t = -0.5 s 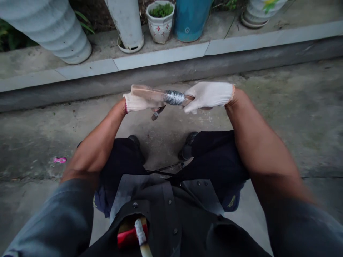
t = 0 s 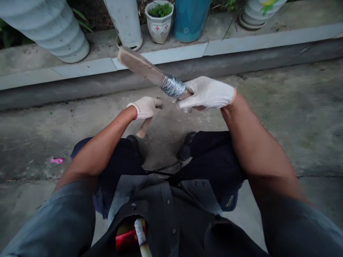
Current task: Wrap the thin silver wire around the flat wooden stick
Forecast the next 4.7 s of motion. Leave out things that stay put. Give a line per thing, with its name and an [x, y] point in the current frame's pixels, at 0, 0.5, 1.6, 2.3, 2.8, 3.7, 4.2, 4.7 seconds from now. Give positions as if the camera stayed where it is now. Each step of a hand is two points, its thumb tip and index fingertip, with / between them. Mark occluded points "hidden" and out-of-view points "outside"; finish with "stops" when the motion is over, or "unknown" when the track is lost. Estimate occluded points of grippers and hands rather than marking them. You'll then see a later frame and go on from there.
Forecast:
large flat wooden stick wound with silver wire: [165, 81] [160, 92] [171, 57] [149, 70] [226, 18] [248, 10] [166, 73] [160, 88]
small wooden stick with a little wire: [147, 121] [172, 111] [186, 109] [156, 123] [146, 95] [145, 96] [149, 111] [149, 111]
left hand: [160, 112]/[163, 112] [164, 108]/[164, 108] [172, 120]/[168, 102] [164, 125]/[162, 123] [151, 101]/[150, 100] [148, 95]/[148, 98] unknown
right hand: [181, 108]/[179, 105] [178, 111]/[184, 109] [177, 97]/[175, 90] [164, 102]/[165, 99] [203, 54]/[205, 60] [218, 51]/[220, 52] [174, 96]/[181, 94] [169, 107]/[175, 103]

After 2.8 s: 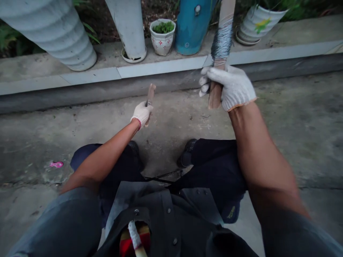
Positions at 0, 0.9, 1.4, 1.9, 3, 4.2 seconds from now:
large flat wooden stick wound with silver wire: [223, 39] [243, 33] [169, 83] [163, 97] [171, 68] [162, 79]
small wooden stick with a little wire: [150, 104] [148, 104] [152, 118] [152, 118] [171, 131] [156, 132]
right hand: [203, 69]/[205, 73] [217, 66]/[219, 67] [176, 105]/[183, 103] [171, 114]/[176, 111] [175, 99]/[182, 99] [171, 104]/[178, 103]

